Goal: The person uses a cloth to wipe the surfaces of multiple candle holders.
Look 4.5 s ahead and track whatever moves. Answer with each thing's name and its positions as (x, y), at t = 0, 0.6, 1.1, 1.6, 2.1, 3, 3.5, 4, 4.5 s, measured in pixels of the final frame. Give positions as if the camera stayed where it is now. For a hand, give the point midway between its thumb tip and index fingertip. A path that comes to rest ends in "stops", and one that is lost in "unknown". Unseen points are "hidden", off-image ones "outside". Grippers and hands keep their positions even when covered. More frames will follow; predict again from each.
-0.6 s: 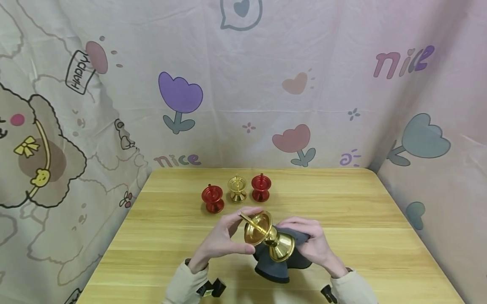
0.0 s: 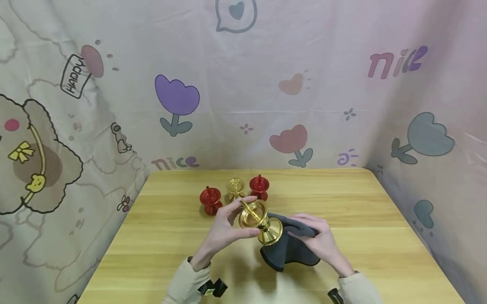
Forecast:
gold candle holder: (261, 222) (283, 194) (294, 194) stops
red candle holder: (259, 187) (259, 187) (259, 187) (259, 187) (259, 187) (260, 189) (261, 188) (263, 191) (265, 202)
dark gray cloth: (289, 243) (308, 248) (312, 250) (313, 251) (311, 251) (306, 249) (305, 249) (306, 248) (309, 240)
left hand: (254, 215) (278, 190) (291, 191) (290, 192) (287, 190) (256, 187) (257, 187) (259, 189) (262, 198)
right hand: (285, 230) (306, 237) (310, 240) (311, 241) (309, 241) (305, 239) (305, 241) (305, 239) (311, 229)

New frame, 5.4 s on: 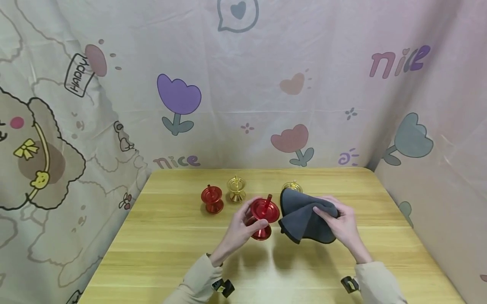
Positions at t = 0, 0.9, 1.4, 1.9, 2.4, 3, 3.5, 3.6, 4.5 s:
red candle holder: (263, 218) (265, 216) (264, 208) (260, 213) (262, 219) (264, 222) (265, 225) (265, 227) (265, 229)
dark gray cloth: (307, 217) (294, 213) (290, 217) (286, 224) (286, 228) (288, 226) (290, 229) stops
left hand: (262, 211) (261, 209) (263, 204) (263, 205) (268, 210) (263, 225) (266, 229) (266, 230) (264, 234)
right hand: (311, 206) (288, 199) (284, 194) (273, 206) (269, 209) (273, 207) (274, 210) (275, 210) (274, 214)

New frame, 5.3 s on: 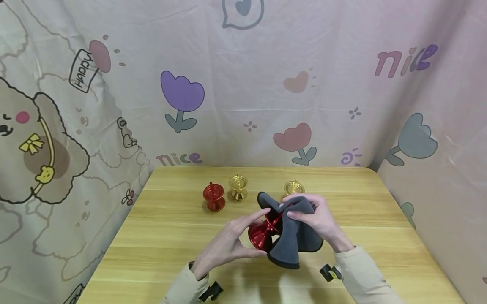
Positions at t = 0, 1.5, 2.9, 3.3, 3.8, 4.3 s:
red candle holder: (265, 230) (263, 225) (274, 222) (269, 224) (270, 222) (268, 229)
dark gray cloth: (293, 230) (286, 232) (293, 219) (289, 222) (289, 219) (288, 225)
left hand: (264, 235) (259, 226) (264, 222) (262, 223) stops
right hand: (280, 211) (276, 220) (286, 213) (281, 216) (282, 213) (281, 219)

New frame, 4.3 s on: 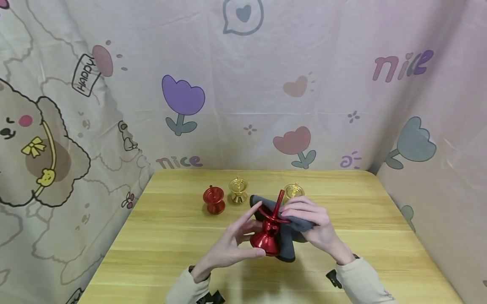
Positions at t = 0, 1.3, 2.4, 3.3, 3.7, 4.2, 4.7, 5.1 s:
red candle holder: (269, 231) (270, 223) (273, 225) (270, 222) (271, 226) (265, 217) stops
left hand: (259, 227) (265, 225) (264, 225) (265, 225) (262, 226) (255, 218) (257, 215) (257, 214)
right hand: (282, 221) (282, 217) (283, 217) (283, 216) (283, 218) (286, 211) (275, 217) (275, 222)

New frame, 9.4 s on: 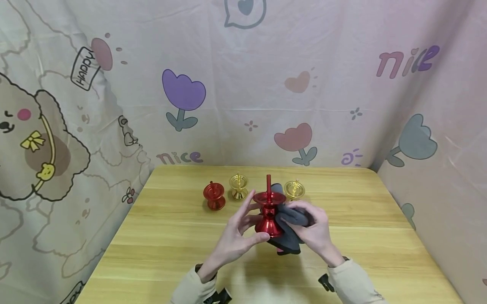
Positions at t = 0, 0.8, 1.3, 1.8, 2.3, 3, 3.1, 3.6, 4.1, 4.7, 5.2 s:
red candle holder: (269, 213) (268, 211) (273, 209) (269, 210) (270, 210) (268, 211) (268, 210) (268, 211) (261, 206) stops
dark gray cloth: (288, 223) (288, 222) (291, 223) (288, 225) (288, 224) (286, 226) (286, 226) (287, 227) (281, 224) (279, 226) (284, 234)
right hand: (279, 216) (278, 215) (282, 212) (278, 214) (279, 213) (278, 214) (278, 213) (278, 213) (270, 224) (272, 220) (272, 217)

